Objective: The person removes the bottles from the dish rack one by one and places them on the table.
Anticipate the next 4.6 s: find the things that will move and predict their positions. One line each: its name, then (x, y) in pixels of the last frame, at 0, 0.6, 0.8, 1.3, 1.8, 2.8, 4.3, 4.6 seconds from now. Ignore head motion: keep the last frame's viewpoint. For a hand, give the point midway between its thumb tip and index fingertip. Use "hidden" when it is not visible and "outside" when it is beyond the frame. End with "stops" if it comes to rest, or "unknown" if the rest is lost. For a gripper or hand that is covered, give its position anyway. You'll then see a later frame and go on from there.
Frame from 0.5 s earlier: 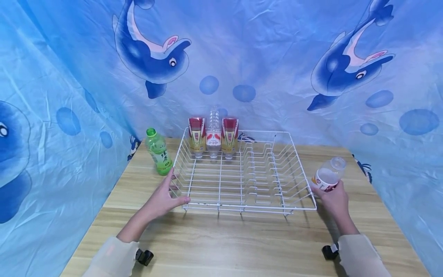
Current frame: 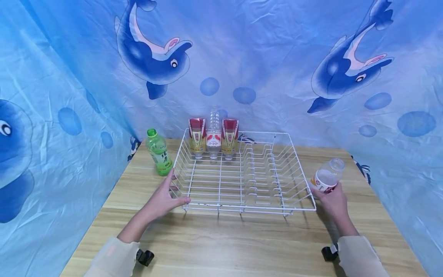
right hand: (319, 186) (330, 180) (337, 176) (339, 172) (342, 169) (335, 149) (284, 132) (274, 129)

